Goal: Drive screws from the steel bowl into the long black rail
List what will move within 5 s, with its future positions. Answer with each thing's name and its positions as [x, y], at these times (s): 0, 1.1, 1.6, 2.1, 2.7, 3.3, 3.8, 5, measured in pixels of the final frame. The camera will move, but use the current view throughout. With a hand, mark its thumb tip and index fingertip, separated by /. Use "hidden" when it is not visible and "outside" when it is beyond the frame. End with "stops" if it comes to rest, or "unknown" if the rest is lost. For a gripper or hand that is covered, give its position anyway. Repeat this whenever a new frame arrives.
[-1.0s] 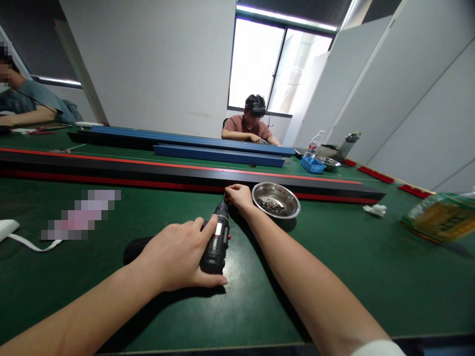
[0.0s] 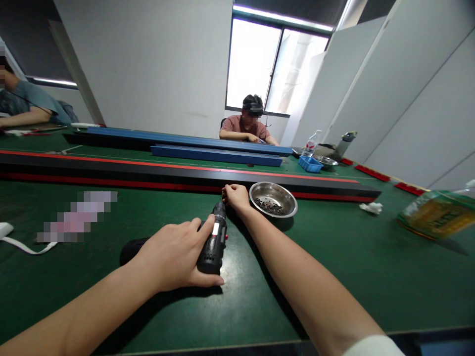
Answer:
black cordless drill: [211, 246] [213, 236] [213, 236] [211, 238] [210, 240] stops
small dark screw: [223, 189] [225, 189] [226, 177] hidden hidden hidden hidden hidden
left hand: [223, 279]/[215, 219] [225, 263]/[214, 213] [225, 264]/[216, 213] [221, 262]/[213, 212] [219, 267]/[212, 214] [221, 271]/[212, 217] stops
right hand: [225, 187]/[222, 192] [228, 187]/[223, 189] [228, 175]/[225, 178] [266, 193]/[262, 189] [260, 195]/[260, 201] [259, 193]/[259, 195] [258, 201]/[256, 206] [257, 182]/[253, 184]

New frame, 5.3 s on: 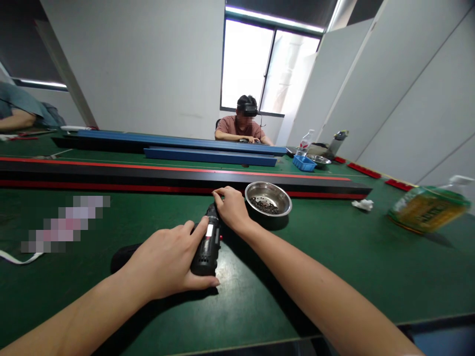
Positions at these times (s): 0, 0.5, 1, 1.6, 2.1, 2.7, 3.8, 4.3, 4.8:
black cordless drill: [206, 246] [206, 248] [206, 248] [206, 248] [209, 239] [210, 237] [206, 241] stops
left hand: [216, 277]/[208, 220] [217, 280]/[208, 221] [217, 279]/[208, 221] [219, 280]/[208, 221] [221, 269]/[211, 214] [222, 266]/[210, 216] [218, 268]/[208, 215] stops
right hand: [213, 193]/[210, 194] [217, 191]/[213, 193] [218, 188]/[214, 196] [217, 187]/[214, 195] [223, 190]/[218, 190] [225, 202]/[217, 198] [266, 194]/[259, 190] [259, 211]/[260, 211] [263, 197]/[261, 198]

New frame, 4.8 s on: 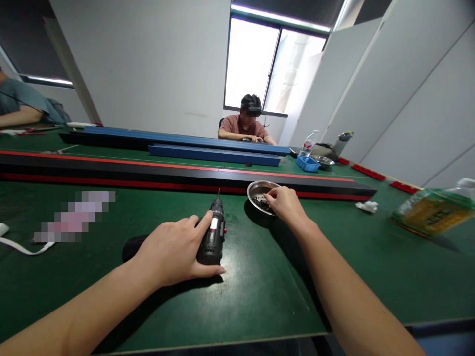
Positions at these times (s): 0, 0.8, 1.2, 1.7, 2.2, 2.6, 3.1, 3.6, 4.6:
small dark screw: hidden [262, 189] [220, 191] [222, 187] stops
right hand: [266, 196]/[264, 198] [263, 190]/[263, 192] [220, 191]/[218, 195] [222, 187]/[219, 191] [221, 187]/[219, 193] [224, 179]/[217, 187] [223, 179]/[216, 188] [226, 179]/[218, 187] [226, 184]/[221, 190]

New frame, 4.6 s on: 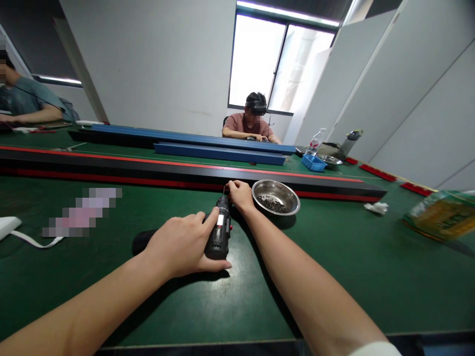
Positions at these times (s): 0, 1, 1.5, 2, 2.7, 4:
right hand: [230, 182]/[224, 189] [230, 183]/[224, 190] [222, 180]/[217, 181] [271, 177]/[267, 187] [277, 180]/[271, 185] [271, 210]/[267, 209]

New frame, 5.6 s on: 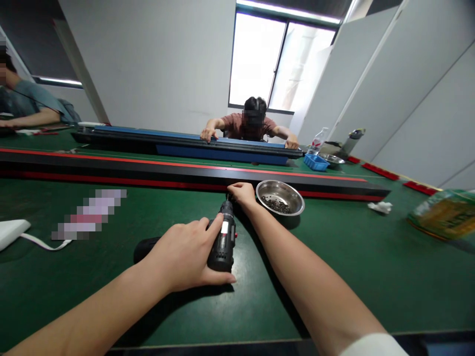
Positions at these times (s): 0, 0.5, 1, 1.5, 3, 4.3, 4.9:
small dark screw: hidden hidden hidden hidden hidden [274, 183] [229, 185]
left hand: [233, 275]/[224, 217] [231, 274]/[223, 218] [231, 275]/[223, 218] [235, 267]/[223, 212] [233, 265]/[221, 213] [233, 266]/[222, 213] [231, 270]/[222, 215]
right hand: [228, 189]/[227, 189] [230, 188]/[226, 192] [232, 185]/[226, 190] [234, 184]/[228, 189] [285, 176]/[280, 183] [275, 184]/[273, 187] [229, 185]/[224, 189]

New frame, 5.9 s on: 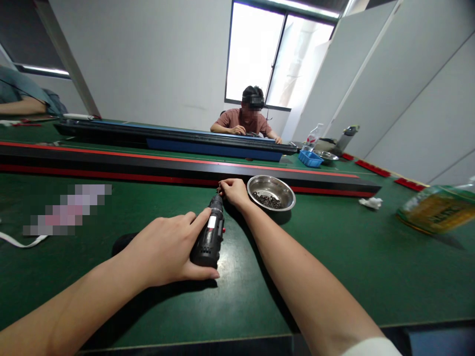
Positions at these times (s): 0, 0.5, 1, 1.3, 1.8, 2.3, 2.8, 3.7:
left hand: [216, 269]/[211, 213] [216, 271]/[211, 212] [216, 271]/[211, 213] [219, 263]/[212, 208] [224, 258]/[214, 208] [223, 258]/[213, 207] [220, 261]/[212, 206] [219, 259]/[211, 206]
right hand: [221, 183]/[216, 187] [222, 188]/[216, 185] [223, 188]/[216, 182] [226, 187]/[220, 181] [227, 188]/[219, 184] [227, 185]/[219, 180] [286, 171]/[279, 149] [265, 200]/[263, 200]

